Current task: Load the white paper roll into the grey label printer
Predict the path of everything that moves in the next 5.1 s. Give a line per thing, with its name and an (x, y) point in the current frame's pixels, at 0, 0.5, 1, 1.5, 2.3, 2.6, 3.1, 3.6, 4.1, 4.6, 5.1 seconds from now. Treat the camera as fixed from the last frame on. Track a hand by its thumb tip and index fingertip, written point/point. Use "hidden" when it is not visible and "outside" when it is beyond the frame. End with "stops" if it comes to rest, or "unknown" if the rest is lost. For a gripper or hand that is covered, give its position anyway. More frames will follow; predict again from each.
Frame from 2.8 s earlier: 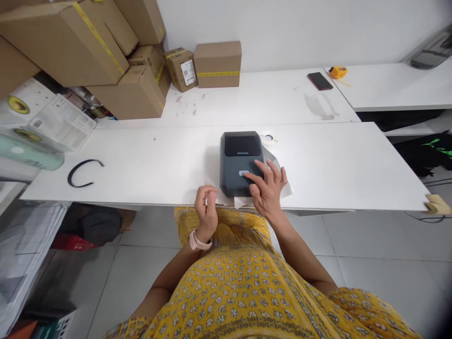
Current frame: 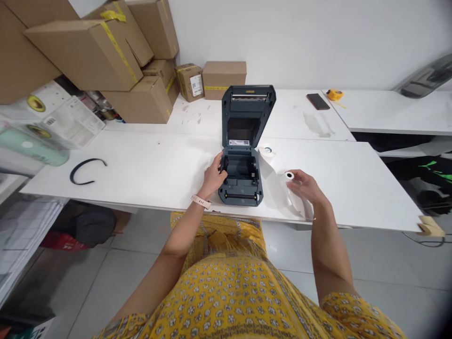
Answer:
grey label printer: (242, 151) (242, 152) (242, 150) (243, 149) (242, 152) (242, 156) (242, 173) stops
large white paper roll: (267, 153) (269, 153) (257, 150) (235, 168) (239, 168) stops
left hand: (224, 173)/(223, 152) (226, 173)/(222, 151) (224, 174)/(223, 152) (224, 174)/(222, 153) (235, 210)/(234, 220) (242, 212)/(238, 220) (226, 205)/(226, 212) (229, 187)/(221, 174) (228, 207)/(225, 211) (241, 209)/(235, 220) (209, 192)/(214, 192)
right hand: (284, 183)/(285, 176) (266, 163)/(264, 148) (264, 164)/(257, 147) (238, 177)/(236, 164) (259, 57)/(251, 82) (260, 112)/(247, 113) (252, 201)/(245, 186) (256, 202)/(246, 188) (264, 203)/(257, 184) (264, 200)/(254, 185) (249, 188)/(240, 183)

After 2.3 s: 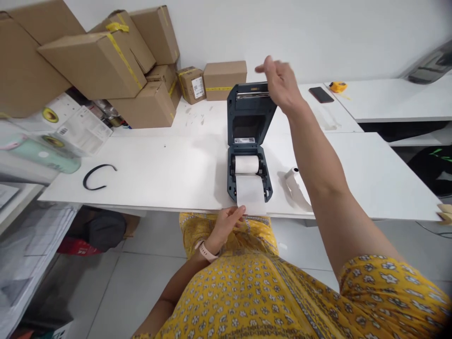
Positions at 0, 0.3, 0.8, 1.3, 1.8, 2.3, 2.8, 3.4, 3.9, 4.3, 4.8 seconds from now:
grey label printer: (248, 149) (250, 153) (250, 169) (250, 167) (250, 168) (250, 169) (249, 169) (250, 168) (249, 151) (248, 148) (248, 145)
left hand: (246, 206)/(245, 216) (253, 208)/(248, 216) (236, 202)/(236, 210) (238, 184)/(228, 172) (238, 204)/(235, 209) (251, 205)/(245, 216) (218, 190)/(222, 190) (226, 183)/(226, 173) (229, 172)/(222, 166) (229, 176)/(223, 170) (231, 171)/(229, 161)
right hand: (262, 54)/(254, 79) (267, 107)/(252, 109) (262, 197)/(254, 181) (266, 197)/(255, 183) (274, 198)/(266, 179) (274, 195)/(263, 180) (258, 184)/(249, 179) (276, 188)/(273, 168) (282, 101)/(279, 80) (279, 83)/(280, 65) (243, 174)/(238, 154)

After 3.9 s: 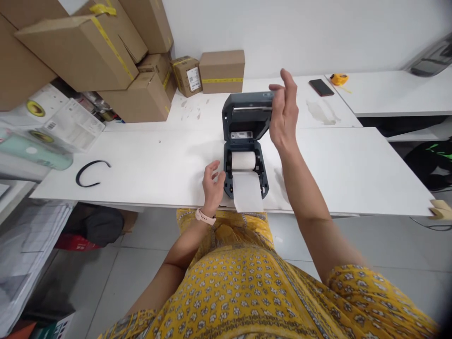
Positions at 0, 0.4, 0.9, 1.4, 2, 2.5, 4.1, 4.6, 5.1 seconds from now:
large white paper roll: (243, 161) (243, 161) (242, 161) (282, 146) (274, 144) stops
small white paper roll: (290, 168) (290, 168) (290, 168) (290, 168) (290, 168) (291, 170) (242, 165) (243, 163) (244, 169)
left hand: (225, 169)/(218, 162) (225, 173)/(219, 166) (228, 167)/(225, 156) (227, 168)/(226, 157) (227, 168)/(226, 157) (227, 167)/(226, 157) (228, 167)/(226, 157) (229, 168)/(239, 164) (247, 181)/(245, 182)
right hand: (279, 94)/(278, 71) (277, 74)/(279, 55) (240, 170)/(234, 150) (282, 163)/(266, 133) (273, 153)/(269, 137) (290, 178)/(282, 166) (243, 169)/(239, 165) (245, 167)/(238, 156) (243, 166)/(238, 166)

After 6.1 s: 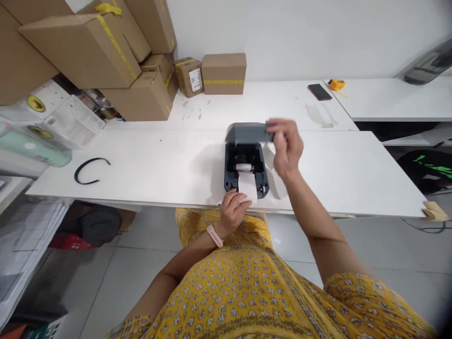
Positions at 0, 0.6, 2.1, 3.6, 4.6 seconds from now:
grey label printer: (246, 158) (248, 165) (248, 164) (247, 140) (247, 142)
left hand: (246, 203)/(252, 204) (247, 205)/(245, 192) (220, 192)/(223, 190) (234, 166)/(227, 155) (229, 166)/(222, 148)
right hand: (279, 134)/(261, 130) (264, 198)/(255, 180) (257, 179)/(246, 174) (263, 134)/(255, 130) (242, 167)/(237, 163)

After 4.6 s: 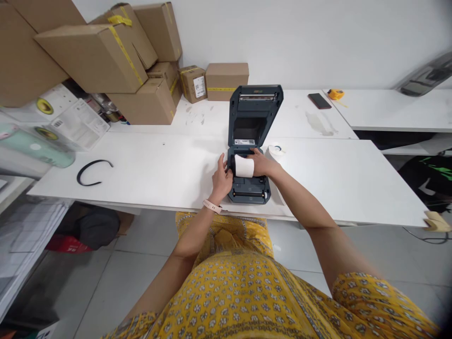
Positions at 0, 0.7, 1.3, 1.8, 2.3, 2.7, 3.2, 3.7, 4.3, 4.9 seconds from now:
grey label printer: (249, 148) (248, 148) (249, 150) (249, 148) (249, 146) (249, 149) (248, 153) (250, 170) stops
large white paper roll: (276, 152) (276, 152) (277, 151) (257, 152) (244, 166) stops
small white paper roll: (245, 168) (299, 174) stops
left hand: (231, 171)/(224, 153) (231, 170)/(225, 154) (236, 167)/(228, 154) (233, 170)/(227, 155) (230, 172)/(227, 156) (226, 180)/(227, 165) (235, 205)/(247, 205) (240, 212)/(243, 206) (243, 204)/(240, 190) (242, 210)/(238, 218)
right hand: (244, 173)/(239, 169) (293, 179)/(297, 173) (274, 161)/(274, 144) (259, 162)/(251, 143) (240, 176)/(237, 162) (246, 139)/(242, 134) (269, 97)/(255, 102) (263, 198)/(252, 182) (267, 202)/(253, 187) (275, 198)/(259, 184)

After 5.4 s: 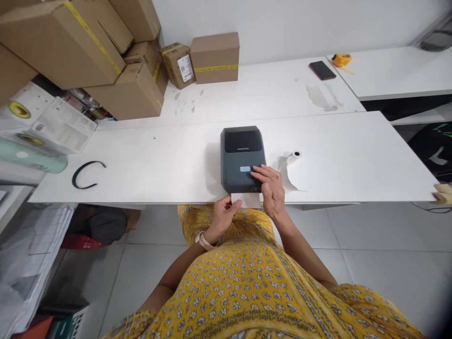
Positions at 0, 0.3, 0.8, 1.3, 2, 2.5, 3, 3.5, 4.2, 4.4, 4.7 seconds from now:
grey label printer: (244, 159) (243, 159) (243, 159) (242, 150) (243, 134) stops
large white paper roll: (240, 155) (240, 155) (240, 155) (240, 155) (240, 155) (241, 155) (288, 133) (272, 137) stops
small white paper roll: (295, 156) (295, 156) (295, 156) (295, 156) (295, 156) (295, 156) (295, 156) (295, 156) (256, 153) (239, 157) (241, 155)
left hand: (242, 201)/(235, 210) (217, 190)/(218, 184) (220, 182)/(217, 168) (216, 152)/(211, 142) (225, 162)/(222, 145) (225, 162)/(219, 137) (225, 162)/(220, 137) (225, 162)/(223, 140) (224, 162)/(223, 140) stops
right hand: (263, 184)/(248, 174) (253, 177)/(243, 171) (263, 183)/(255, 161) (278, 113)/(261, 84) (234, 150)/(229, 131) (239, 166)/(226, 141) (287, 144)/(280, 123) (285, 141)/(285, 125) (257, 161)/(255, 152) (239, 160)/(239, 156) (235, 155)/(238, 155)

